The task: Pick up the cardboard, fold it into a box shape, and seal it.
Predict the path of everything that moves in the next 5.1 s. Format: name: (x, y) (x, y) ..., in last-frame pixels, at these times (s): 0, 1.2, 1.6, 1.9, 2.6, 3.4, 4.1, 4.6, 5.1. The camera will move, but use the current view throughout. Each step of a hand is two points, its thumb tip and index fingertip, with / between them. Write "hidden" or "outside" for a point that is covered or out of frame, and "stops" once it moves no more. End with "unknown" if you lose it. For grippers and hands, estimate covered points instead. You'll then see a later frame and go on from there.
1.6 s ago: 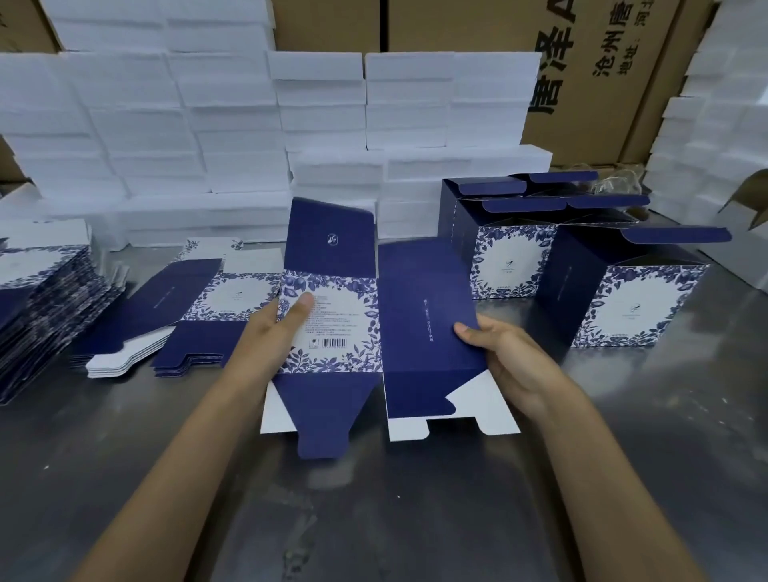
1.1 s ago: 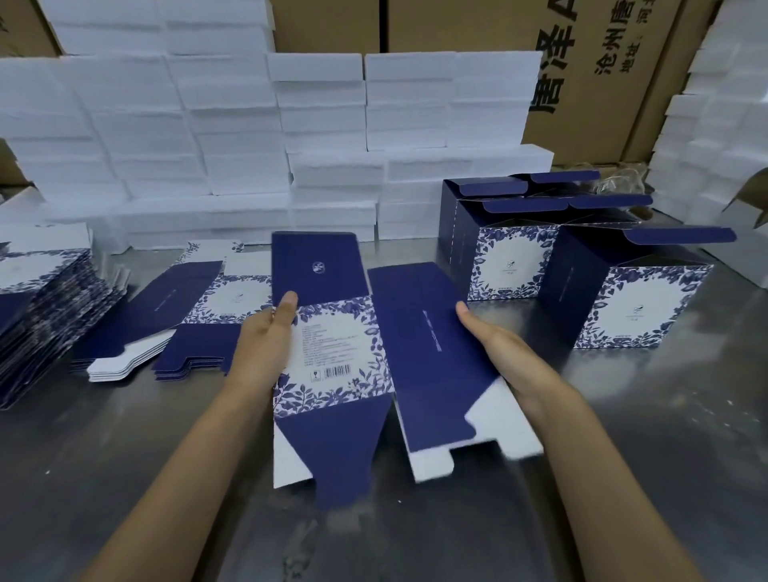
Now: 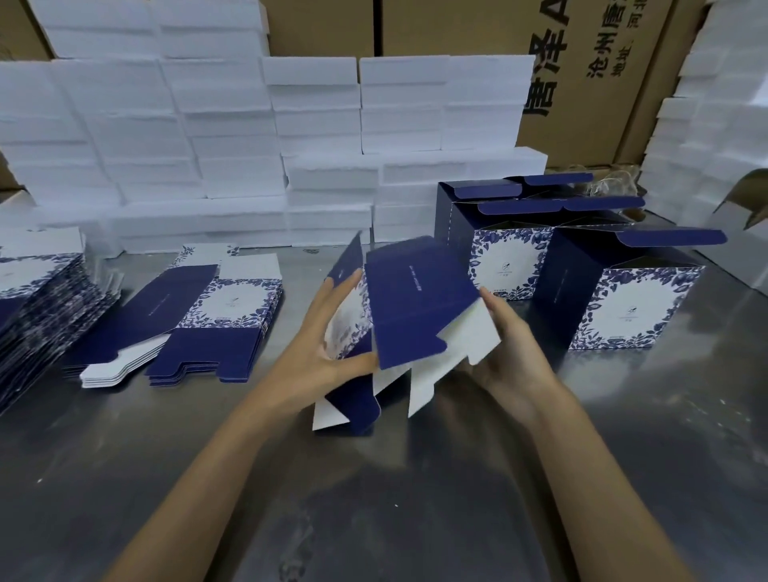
navy floral cardboard box: (396, 324) (371, 321) (372, 319) (369, 319) (368, 319) (381, 318) stops
left hand: (390, 355)/(364, 271) (355, 333)/(351, 286) (355, 328)/(352, 284) (350, 331)/(348, 284) (351, 331)/(348, 284) (379, 382)/(358, 271) (379, 319)/(378, 306) (371, 322)/(373, 301) (365, 318)/(368, 295)
right hand: (470, 296)/(436, 298) (403, 377)/(439, 384) (401, 370)/(436, 383) (398, 364)/(434, 380) (398, 338)/(438, 362) (402, 323)/(406, 284) (387, 318)/(391, 302) (395, 316)/(395, 298) (405, 316)/(404, 294)

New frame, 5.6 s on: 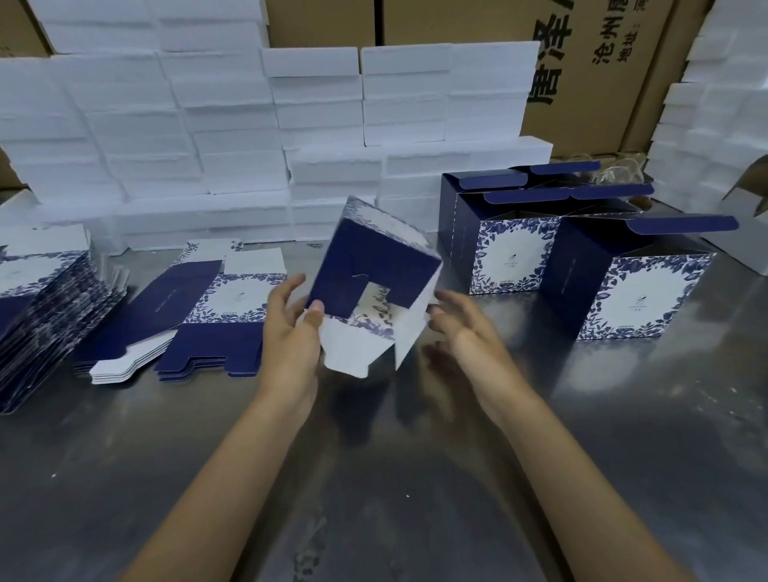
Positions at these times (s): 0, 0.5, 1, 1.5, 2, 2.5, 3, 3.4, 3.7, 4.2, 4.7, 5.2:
navy floral cardboard box: (374, 283) (385, 301) (384, 301) (391, 303) (398, 306) (402, 305) (401, 303) (396, 299) (391, 301) (391, 300) (400, 303) (406, 304)
left hand: (316, 304)/(308, 274) (419, 359)/(438, 404) (370, 300)/(362, 268) (379, 309)/(383, 288) (395, 306)/(397, 296) (383, 305)/(392, 288) (375, 306)/(382, 287) (398, 353)/(395, 310) (389, 340)/(373, 283) (387, 344)/(387, 319) (386, 355)/(345, 268) (405, 319)/(361, 259)
right hand: (434, 308)/(430, 288) (409, 319)/(402, 289) (399, 323)/(397, 292) (408, 321)/(405, 287) (400, 309)/(406, 296) (414, 309)/(411, 287) (427, 305)/(428, 274) (431, 303)/(424, 277) (457, 298)/(431, 266) (432, 347)/(412, 281) (412, 326)/(428, 284) (407, 316)/(426, 282)

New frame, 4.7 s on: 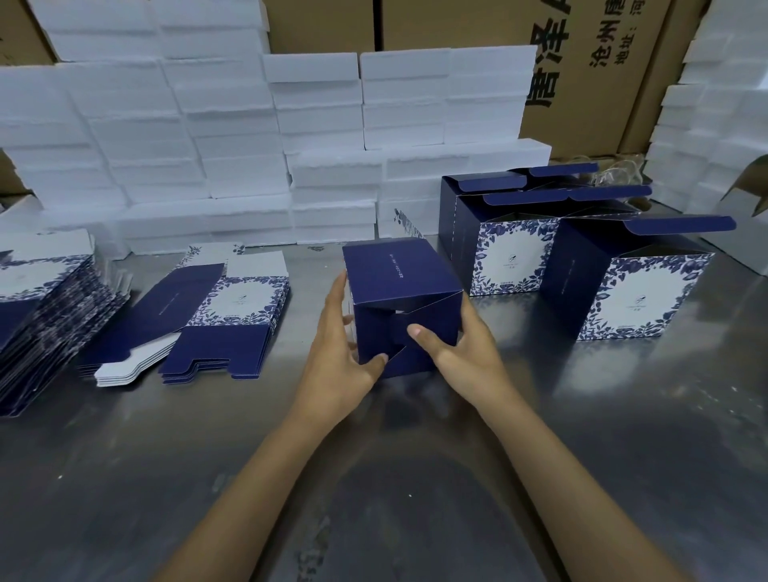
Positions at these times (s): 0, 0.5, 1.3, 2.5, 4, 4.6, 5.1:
navy floral cardboard box: (401, 305) (407, 306) (420, 320) (425, 320) (412, 330) (408, 336) (412, 336)
left hand: (388, 356)/(347, 270) (407, 321)/(363, 262) (365, 283)/(361, 250) (380, 272)/(361, 298) (365, 283)/(364, 254) (365, 293)/(366, 259) (363, 282)/(363, 251)
right hand: (413, 328)/(429, 285) (409, 317)/(427, 283) (490, 259)/(475, 249) (455, 305)/(456, 247) (461, 305)/(478, 332) (438, 267)/(486, 285) (448, 272)/(437, 248)

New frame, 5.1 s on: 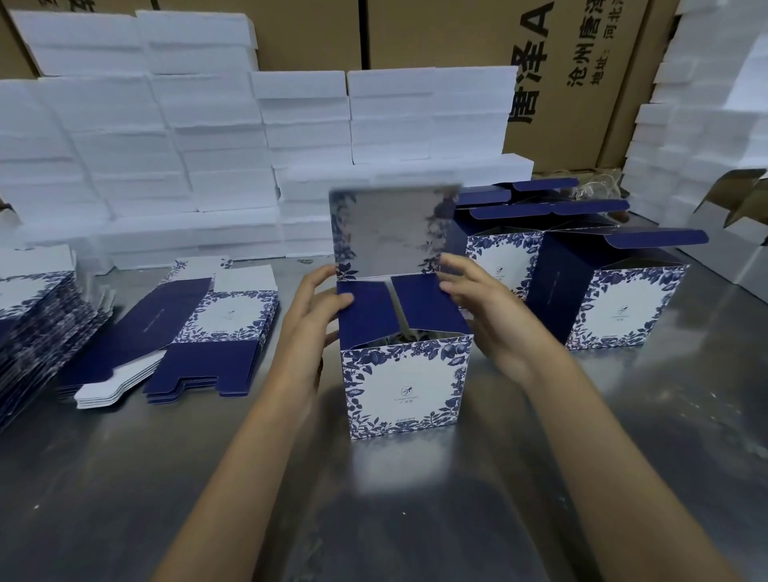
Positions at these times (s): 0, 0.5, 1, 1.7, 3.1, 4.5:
navy floral cardboard box: (403, 350) (402, 356) (401, 356) (401, 359) (415, 345) (479, 325)
left hand: (354, 298)/(353, 266) (347, 291)/(364, 271) (373, 272)/(381, 282) (363, 270)/(361, 287) (413, 326)/(404, 317) (454, 325)/(460, 292)
right hand: (437, 286)/(426, 262) (433, 285)/(412, 272) (395, 281)/(389, 286) (407, 268)/(411, 279) (410, 345)/(415, 319) (481, 355)/(476, 300)

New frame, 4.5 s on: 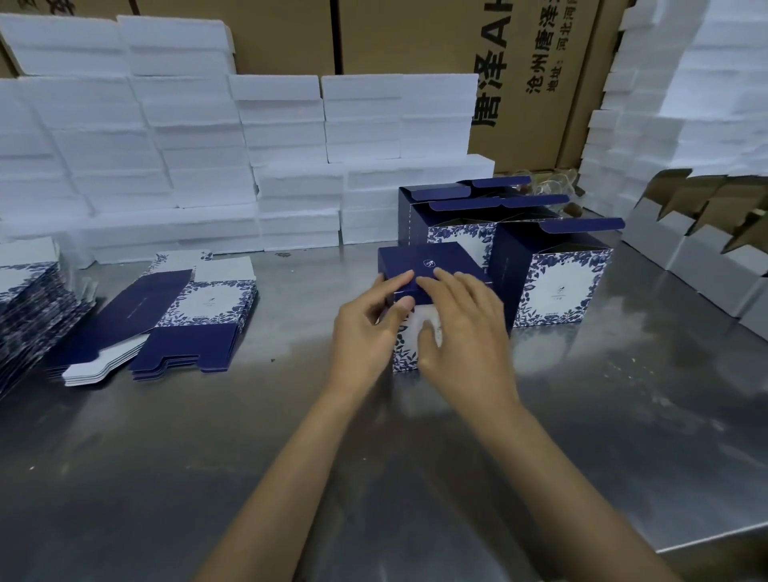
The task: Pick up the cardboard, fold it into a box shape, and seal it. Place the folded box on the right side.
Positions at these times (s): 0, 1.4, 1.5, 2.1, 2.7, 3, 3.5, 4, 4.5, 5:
navy floral cardboard box: (432, 302) (481, 279) stops
navy floral cardboard box: (164, 313) (159, 313) (159, 315) (149, 295) (290, 306) (318, 313) (322, 301) (327, 311) (313, 326) (309, 331)
left hand: (408, 301)/(412, 272) (247, 333)/(167, 315) (241, 334)/(160, 318) (222, 286)/(136, 274) (360, 324)/(284, 285) (279, 287)/(259, 285) (239, 283)/(264, 275) (296, 312)/(248, 281) (252, 295)/(247, 294) (222, 288)/(234, 301)
right hand: (431, 326)/(427, 280) (341, 353)/(362, 302) (342, 346)/(368, 304) (349, 331)/(358, 304) (355, 287)/(337, 290) (375, 316)/(376, 289) (385, 302)/(378, 275) (410, 282)/(378, 284) (379, 318)/(362, 321) (378, 311)/(360, 319)

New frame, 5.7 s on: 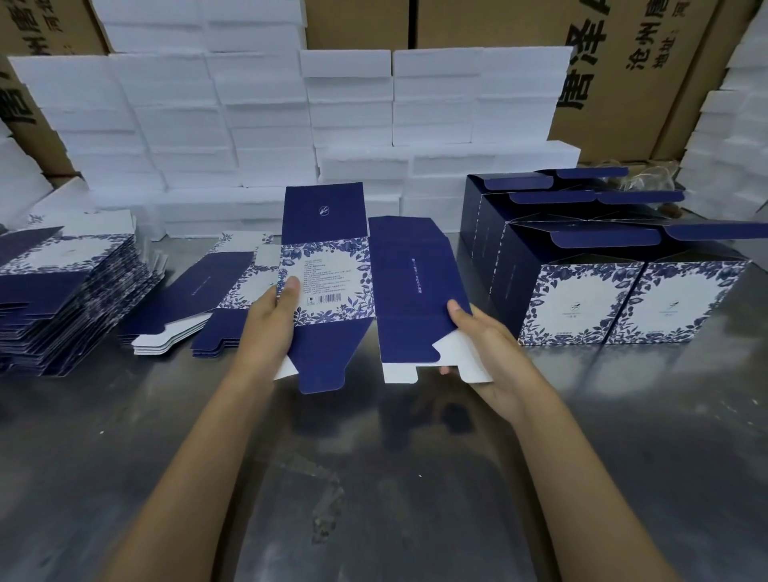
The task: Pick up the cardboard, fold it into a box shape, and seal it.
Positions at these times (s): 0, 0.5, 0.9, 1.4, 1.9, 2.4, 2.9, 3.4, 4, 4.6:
navy floral cardboard box: (372, 292) (408, 290) (396, 297) (399, 302) (379, 305) (379, 306) (381, 305) (397, 305) (404, 307) (406, 306)
left hand: (294, 273)/(314, 287) (387, 335)/(356, 257) (386, 317)/(376, 264) (385, 297)/(377, 270) (360, 310)/(355, 285) (359, 311)/(356, 286) (367, 314)/(359, 281) (402, 352)/(391, 274) (394, 307)/(394, 282) (391, 302)/(398, 286)
right hand: (444, 306)/(427, 301) (474, 284)/(448, 282) (446, 323)/(422, 282) (414, 311)/(437, 288) (409, 361)/(437, 368) (408, 341)/(442, 359) (427, 304)/(445, 315) (404, 313)/(416, 274) (407, 310)/(414, 283) (408, 303)/(408, 287)

